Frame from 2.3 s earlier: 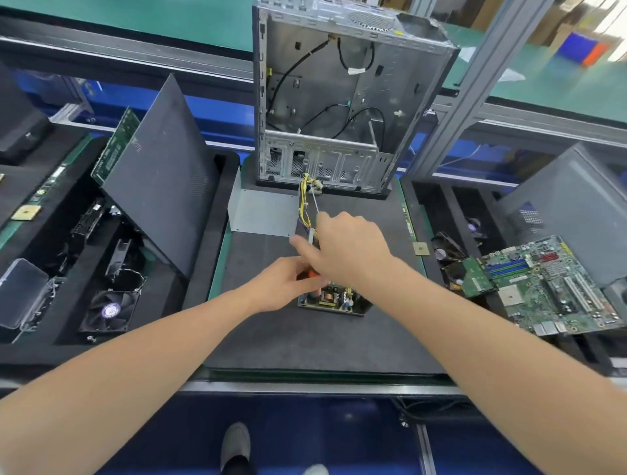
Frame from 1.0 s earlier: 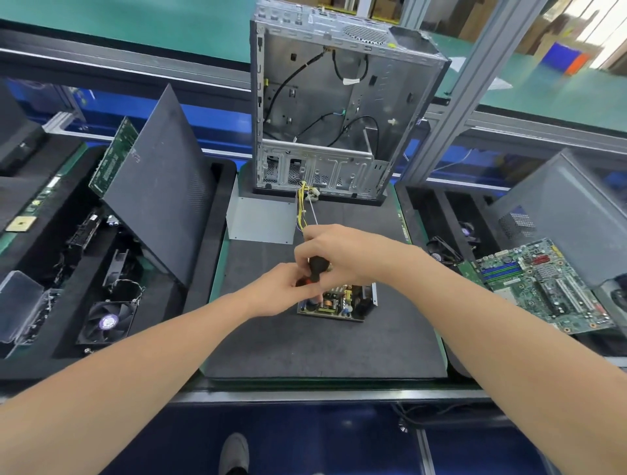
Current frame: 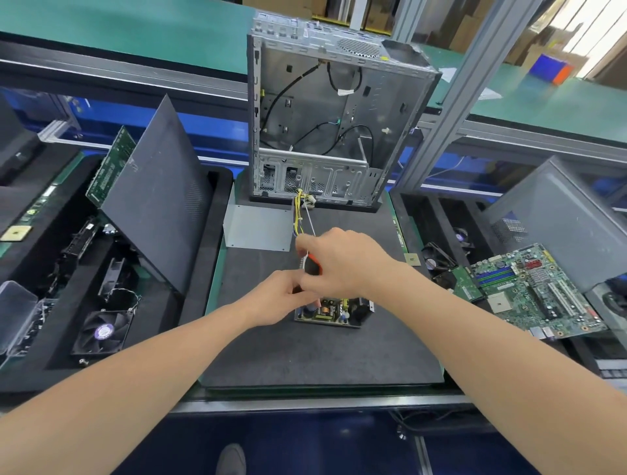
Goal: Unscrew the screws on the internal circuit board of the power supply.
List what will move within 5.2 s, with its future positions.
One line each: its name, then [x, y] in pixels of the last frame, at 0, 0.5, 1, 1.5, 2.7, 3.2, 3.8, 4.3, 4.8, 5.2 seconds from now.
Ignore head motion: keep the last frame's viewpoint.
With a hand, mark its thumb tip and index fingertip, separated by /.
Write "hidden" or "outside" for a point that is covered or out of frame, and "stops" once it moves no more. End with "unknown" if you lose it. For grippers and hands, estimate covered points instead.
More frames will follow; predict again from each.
orange and black screwdriver: [312, 266] [311, 270] [308, 271] [275, 269] [161, 274] [165, 274] [159, 272] [163, 265] [162, 258] [169, 255]
left hand: [317, 290]/[315, 300] [320, 292]/[317, 296] [320, 291]/[318, 302] [283, 292]/[278, 292] [184, 282]/[189, 287] [188, 284]/[189, 294] [187, 284]/[187, 289] [171, 308]/[184, 296] [182, 314]/[175, 314] [144, 259]/[138, 257]
right hand: [300, 271]/[310, 256] [317, 279]/[306, 272] [295, 256]/[319, 253] [276, 279]/[269, 269] [151, 246]/[161, 245] [159, 248]/[167, 247] [152, 257]/[157, 253] [154, 244]/[160, 242] [155, 231]/[159, 229] [162, 227]/[165, 228]

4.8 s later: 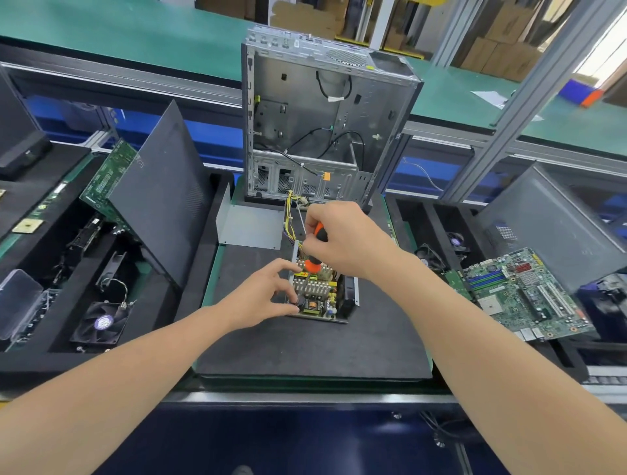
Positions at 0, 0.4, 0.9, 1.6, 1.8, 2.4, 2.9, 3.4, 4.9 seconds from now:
orange and black screwdriver: [313, 260] [321, 256] [325, 265] [335, 267] [338, 267] [354, 270] [349, 283] [350, 287] hidden
small dark screw: hidden [256, 258] [262, 275] hidden hidden hidden hidden hidden hidden
left hand: [299, 310]/[294, 310] [256, 262]/[254, 259] [262, 279]/[260, 275] [269, 266]/[269, 267] [269, 273]/[269, 273] [279, 241]/[287, 241] [320, 294]/[341, 291] [321, 292]/[343, 293] [352, 294]/[344, 298]
right hand: [309, 236]/[311, 235] [315, 233]/[318, 234] [319, 243]/[322, 243] [329, 245]/[334, 245] [333, 244]/[338, 245] [350, 248]/[352, 248] [345, 266]/[348, 264] [347, 267]/[350, 267] [330, 258]/[358, 261]

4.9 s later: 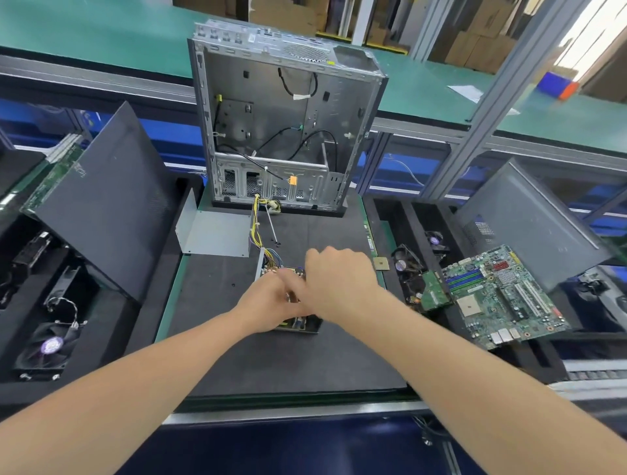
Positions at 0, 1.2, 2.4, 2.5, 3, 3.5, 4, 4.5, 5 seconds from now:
orange and black screwdriver: hidden [317, 286] [307, 295] [308, 295] [314, 288] [311, 286] [307, 289] [310, 287] [311, 284]
left hand: [316, 306]/[308, 310] [321, 303]/[314, 305] [320, 302]/[312, 306] [320, 303]/[313, 305] [319, 302]/[308, 305] [320, 301]/[315, 297] [318, 302]/[312, 305] [319, 300]/[315, 301] [317, 300]/[307, 306]
right hand: [290, 269]/[320, 271] [324, 297]/[316, 296] [295, 265]/[328, 269] [302, 265]/[325, 271] [318, 297]/[309, 289] [303, 273]/[319, 270] [312, 294]/[306, 287] [304, 281]/[306, 276] [302, 292]/[298, 281]

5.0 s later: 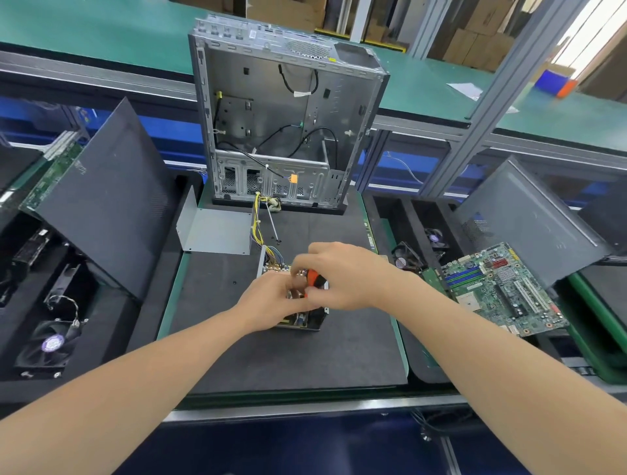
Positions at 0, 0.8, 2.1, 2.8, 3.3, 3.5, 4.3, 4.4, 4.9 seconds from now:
orange and black screwdriver: [313, 281] [315, 279] [312, 293] [328, 278] [330, 269] [333, 261] [319, 255] [322, 254] [357, 257]
small dark screw: hidden hidden hidden hidden [308, 304] [296, 270] hidden hidden hidden
left hand: [319, 297]/[309, 303] [320, 298]/[307, 304] [319, 303]/[318, 299] [298, 316]/[310, 305] [309, 307]/[305, 307] [290, 274]/[287, 274] [233, 270]/[231, 271] [250, 250]/[246, 254] [273, 270]/[281, 248]
right hand: [305, 289]/[301, 278] [314, 291]/[308, 284] [309, 274]/[313, 268] [321, 268]/[327, 260] [325, 256]/[332, 249] [330, 247]/[336, 241] [320, 241]/[328, 238] [325, 239]/[334, 237] [362, 244]/[370, 242]

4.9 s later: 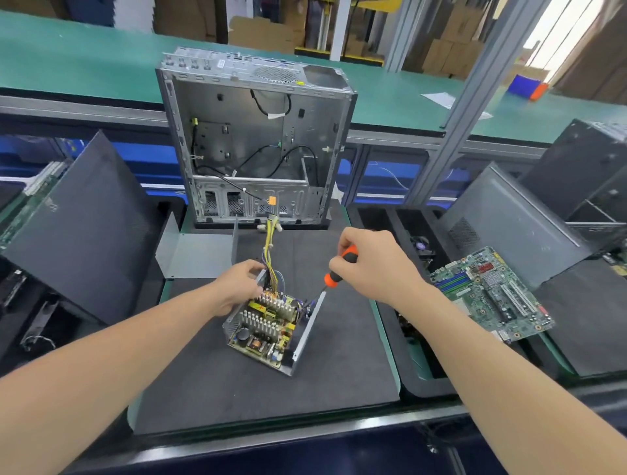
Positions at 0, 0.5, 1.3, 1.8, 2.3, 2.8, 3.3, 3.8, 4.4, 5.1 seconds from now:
orange and black screwdriver: [334, 276] [353, 281] [358, 272] [353, 269] [359, 270] [336, 261] [339, 260] [344, 266] [341, 268] [333, 265]
open power supply with circuit board and wires: [272, 325] [269, 328] [282, 328] [293, 328] [292, 329] [281, 331] [286, 334] stops
left hand: [257, 292]/[264, 269] [267, 288]/[294, 278] [320, 273]/[305, 275] [330, 273]/[332, 274] [290, 263]/[284, 276] [279, 276]/[277, 258] [315, 284]/[304, 293] [309, 277]/[303, 286] [310, 303]/[324, 294] [324, 296]/[304, 299]
right hand: [338, 263]/[346, 260] [358, 268]/[366, 268] [359, 261]/[367, 259] [350, 255]/[356, 253] [358, 256]/[362, 253] [332, 250]/[341, 246] [337, 248]/[344, 243] [342, 256]/[352, 250] [336, 261]/[345, 256] [327, 260]/[334, 254]

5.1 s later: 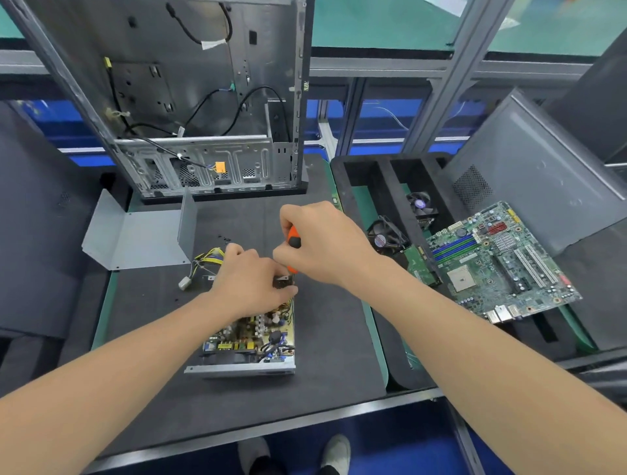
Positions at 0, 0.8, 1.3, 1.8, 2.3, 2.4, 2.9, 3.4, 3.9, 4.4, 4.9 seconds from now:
orange and black screwdriver: [293, 253] [291, 252] [294, 252] [280, 254] [293, 252] [292, 253] stops
left hand: [295, 282]/[269, 289] [280, 283]/[299, 284] [291, 282]/[303, 279] [295, 274]/[293, 272] [303, 274]/[293, 270] [301, 276]/[295, 271] [302, 275]/[290, 274] [294, 275]/[283, 284] [301, 276]/[288, 274] [295, 276]/[289, 277] [301, 274]/[290, 272]
right hand: [285, 247]/[294, 237] [282, 250]/[291, 240] [294, 261]/[287, 252] [279, 266]/[281, 248] [309, 255]/[297, 263] [309, 257]/[299, 266] [282, 249]/[288, 242] [258, 235]/[291, 231] [296, 268]/[287, 261] [273, 232]/[288, 238] [281, 261]/[280, 245]

